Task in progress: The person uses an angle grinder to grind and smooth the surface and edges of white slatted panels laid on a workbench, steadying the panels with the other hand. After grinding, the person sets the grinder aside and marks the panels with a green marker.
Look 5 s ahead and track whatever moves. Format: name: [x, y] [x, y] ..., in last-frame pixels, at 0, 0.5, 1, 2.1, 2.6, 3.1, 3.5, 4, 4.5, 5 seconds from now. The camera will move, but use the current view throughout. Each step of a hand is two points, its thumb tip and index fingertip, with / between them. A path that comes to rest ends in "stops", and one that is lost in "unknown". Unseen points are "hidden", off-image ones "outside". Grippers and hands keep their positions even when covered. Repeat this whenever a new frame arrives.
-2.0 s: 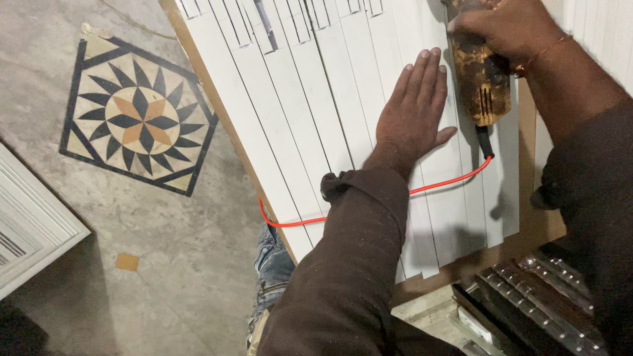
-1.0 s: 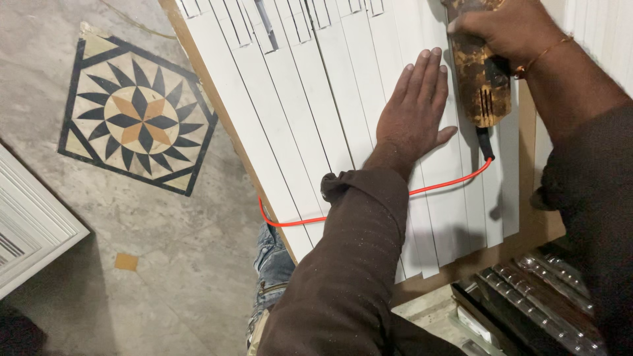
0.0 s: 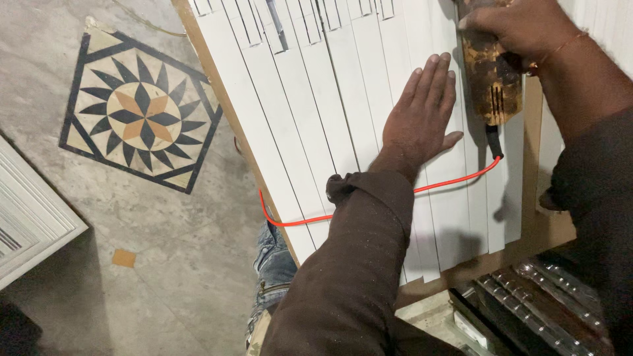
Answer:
right hand: [472, 24]/[478, 19] [466, 13]/[468, 20] [466, 8]/[473, 16] [464, 6]/[464, 13] [481, 13]/[483, 4] [473, 25]/[475, 18] [477, 24]/[481, 19] [473, 23]/[479, 21] [470, 22]/[480, 26] [472, 26]/[483, 28]

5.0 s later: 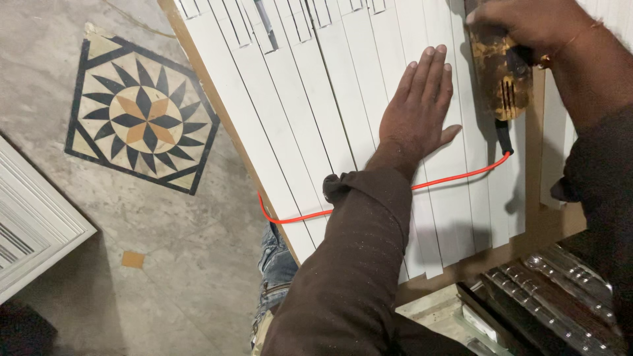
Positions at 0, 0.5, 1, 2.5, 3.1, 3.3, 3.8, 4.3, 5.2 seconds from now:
yellow angle grinder: [497, 53] [498, 54] [500, 49] [501, 42] [518, 242] [514, 277] outside [400, 349] [544, 245]
left hand: [462, 126]/[446, 66] [461, 126]/[446, 65] [462, 127]/[447, 65] [463, 127]/[449, 65] [487, 199]/[478, 154] [441, 354]/[484, 328] outside outside [208, 331]/[197, 311]
right hand: [470, 17]/[483, 18] [469, 17]/[475, 23] [468, 9]/[488, 3] [489, 9]/outside [533, 237]/[510, 212] [515, 263]/[495, 246] outside/[491, 343] outside/[388, 345] [512, 238]/[522, 243]

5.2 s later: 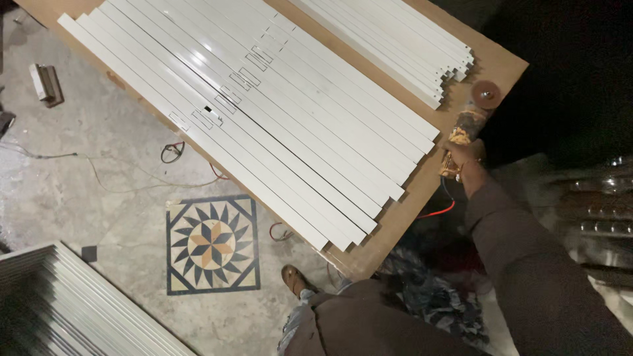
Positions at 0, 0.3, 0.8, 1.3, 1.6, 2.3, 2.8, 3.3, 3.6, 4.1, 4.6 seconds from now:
yellow angle grinder: [468, 129] [471, 110] [473, 113] hidden hidden hidden hidden hidden hidden hidden hidden
green-handled screwdriver: hidden hidden hidden hidden hidden hidden outside outside outside outside [86, 99]
left hand: [276, 342]/[266, 334] [277, 338]/[269, 332] [242, 342]/[237, 336] [144, 315]/[145, 311] [144, 258]/[144, 252] [147, 167]/[152, 164] [139, 124]/[147, 119] outside outside outside [124, 131]/[134, 134]
right hand: [440, 138]/[462, 140] [443, 117]/[469, 118] [437, 143]/[475, 142] [345, 214]/[375, 202] [255, 202]/[263, 185] [225, 132]/[231, 126] [228, 134]/[231, 131] [227, 138]/[231, 137] [226, 143]/[233, 146] [179, 189]/[197, 184] [119, 162]/[141, 162]

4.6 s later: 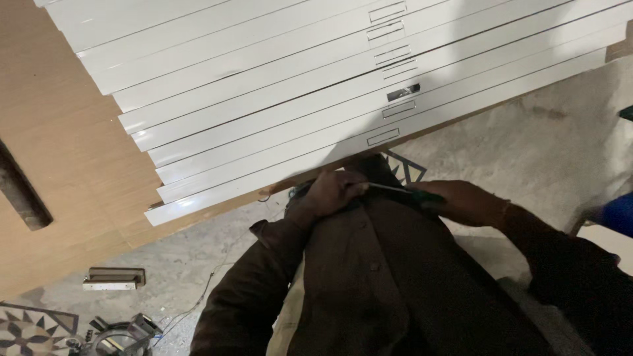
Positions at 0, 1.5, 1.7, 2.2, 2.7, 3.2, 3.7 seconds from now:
green-handled screwdriver: [407, 192] [400, 159] [376, 179] [355, 178] [399, 144] [432, 160] [462, 104]
left hand: [367, 187]/[366, 179] [350, 159]/[332, 123] [349, 161]/[332, 125] [330, 148]/[332, 121] [350, 160]/[333, 125] [351, 158]/[331, 124] [372, 153]/[341, 110]
right hand: [418, 203]/[407, 184] [404, 166]/[399, 156] [373, 183]/[364, 167] [334, 188]/[326, 182] [383, 151]/[403, 132] [423, 163]/[428, 142] [490, 83]/[468, 102]

